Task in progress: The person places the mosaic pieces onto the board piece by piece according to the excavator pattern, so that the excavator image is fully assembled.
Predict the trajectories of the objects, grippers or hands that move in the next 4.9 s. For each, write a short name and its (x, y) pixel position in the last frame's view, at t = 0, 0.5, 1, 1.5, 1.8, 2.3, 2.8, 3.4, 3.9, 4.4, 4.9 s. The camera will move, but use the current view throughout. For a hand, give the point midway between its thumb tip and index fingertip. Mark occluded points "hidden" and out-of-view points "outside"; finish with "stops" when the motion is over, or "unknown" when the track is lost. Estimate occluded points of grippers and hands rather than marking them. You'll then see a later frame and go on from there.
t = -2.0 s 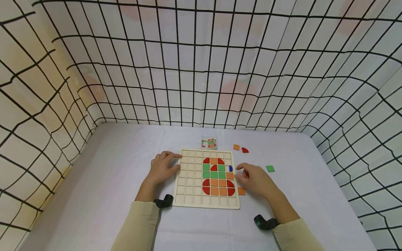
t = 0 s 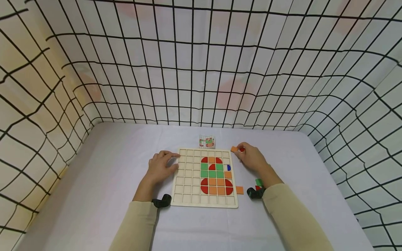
orange square tile: (234, 149) (232, 149) (215, 152) (201, 163) (199, 165) stops
right hand: (239, 150) (236, 150) (220, 153) (205, 163) (203, 165) (201, 166) (201, 166) (215, 161) (240, 159) (268, 160) (271, 167)

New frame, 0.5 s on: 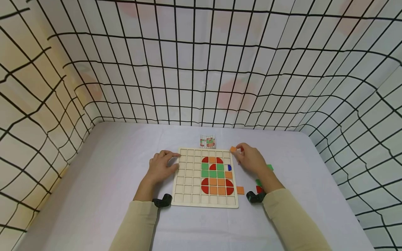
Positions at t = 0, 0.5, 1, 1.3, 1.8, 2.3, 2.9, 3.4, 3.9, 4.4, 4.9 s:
orange square tile: (233, 149) (216, 152) (201, 162) (199, 165) stops
right hand: (237, 150) (221, 153) (206, 163) (203, 165) (202, 166) (201, 166) (215, 161) (240, 159) (269, 160) (272, 168) (272, 168)

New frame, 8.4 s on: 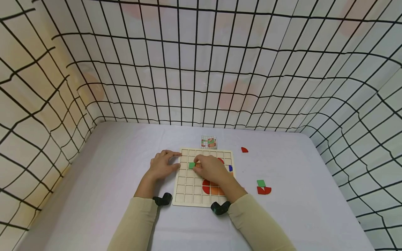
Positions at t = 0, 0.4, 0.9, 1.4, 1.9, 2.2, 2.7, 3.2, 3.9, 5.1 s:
red quarter-circle tile: (244, 150) (244, 150) (244, 150) (244, 150) (244, 150) (244, 149) (243, 150) (242, 151) (236, 151) (187, 164)
right hand: (197, 165) (195, 165) (195, 166) (205, 161) (240, 151) (248, 151) (247, 151) (247, 152) (240, 153) (192, 165)

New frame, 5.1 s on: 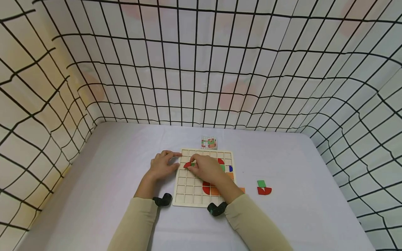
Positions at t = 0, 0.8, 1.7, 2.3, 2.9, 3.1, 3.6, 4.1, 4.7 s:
green square tile: (261, 183) (261, 183) (261, 183) (261, 183) (261, 181) (261, 180) (255, 178) (232, 172) (202, 175)
right hand: (192, 166) (188, 166) (221, 165) (260, 180) (263, 182) (264, 182) (259, 180) (236, 175) (207, 177)

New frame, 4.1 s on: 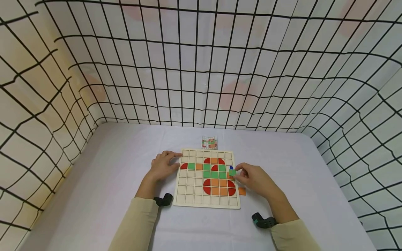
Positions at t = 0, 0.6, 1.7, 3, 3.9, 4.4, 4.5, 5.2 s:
green square tile: (232, 172) (203, 175) (183, 173) stops
orange square tile: (242, 191) (242, 191) (242, 191) (242, 191) (242, 191) (244, 186) (240, 184) (206, 184)
right hand: (237, 175) (208, 177) (187, 173) (236, 178) (247, 193) (248, 187) (244, 186) (209, 186)

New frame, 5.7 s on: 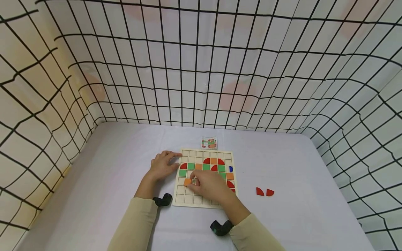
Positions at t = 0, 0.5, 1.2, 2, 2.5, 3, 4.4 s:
right hand: (192, 183) (187, 181) (191, 181) (231, 180) (260, 191) (262, 192) (263, 194)

